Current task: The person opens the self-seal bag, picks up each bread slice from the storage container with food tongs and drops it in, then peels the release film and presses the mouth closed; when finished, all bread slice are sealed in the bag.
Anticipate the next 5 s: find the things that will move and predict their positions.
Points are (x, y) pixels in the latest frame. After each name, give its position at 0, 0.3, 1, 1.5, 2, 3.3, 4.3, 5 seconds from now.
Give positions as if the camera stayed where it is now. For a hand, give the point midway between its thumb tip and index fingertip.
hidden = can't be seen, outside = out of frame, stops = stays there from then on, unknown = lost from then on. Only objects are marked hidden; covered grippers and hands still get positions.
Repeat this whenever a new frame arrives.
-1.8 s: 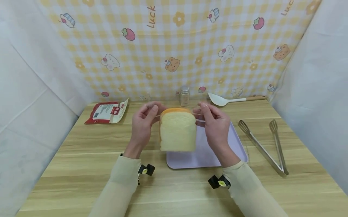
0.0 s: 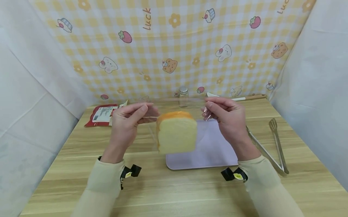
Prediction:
clear self-seal bag with bread slices: (177, 130) (178, 132) (181, 133) (180, 134) (178, 130) (180, 123) (177, 122) (160, 128)
left hand: (148, 106) (146, 107) (144, 109) (138, 112) (137, 109) (144, 102) (141, 97) (128, 101)
right hand: (205, 103) (207, 104) (213, 103) (216, 106) (218, 106) (213, 100) (208, 98) (190, 105)

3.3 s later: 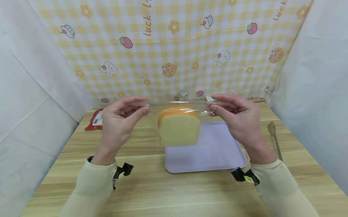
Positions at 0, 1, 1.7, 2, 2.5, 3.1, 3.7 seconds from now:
clear self-seal bag with bread slices: (179, 125) (176, 124) (160, 131) (152, 134) (132, 147) (132, 155) (138, 151)
left hand: (144, 105) (142, 100) (129, 104) (120, 108) (98, 122) (106, 128) (120, 128)
right hand: (211, 103) (206, 101) (189, 108) (179, 111) (157, 123) (150, 128) (156, 127)

